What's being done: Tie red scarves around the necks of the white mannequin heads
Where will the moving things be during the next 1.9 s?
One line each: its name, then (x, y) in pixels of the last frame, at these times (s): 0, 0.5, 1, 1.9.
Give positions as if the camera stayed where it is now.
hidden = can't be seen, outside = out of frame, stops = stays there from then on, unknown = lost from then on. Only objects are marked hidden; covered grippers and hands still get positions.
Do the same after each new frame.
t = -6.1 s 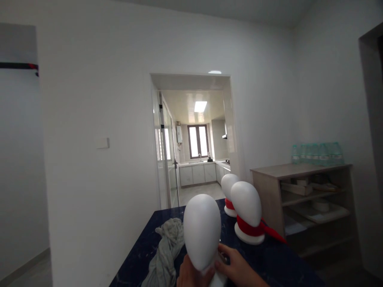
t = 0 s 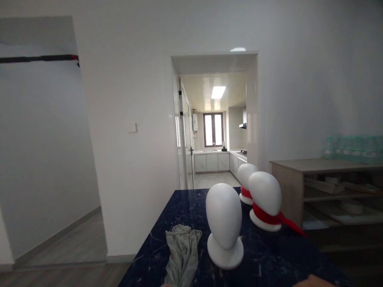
gray-green scarf: (182, 256) (234, 258) (226, 260) (215, 192)

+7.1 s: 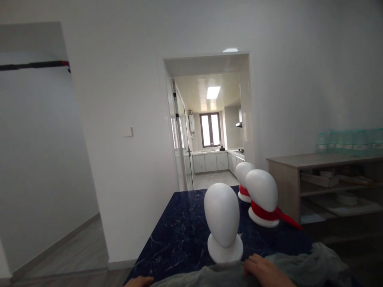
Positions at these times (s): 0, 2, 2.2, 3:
gray-green scarf: (239, 273) (259, 273) (263, 270) (207, 235)

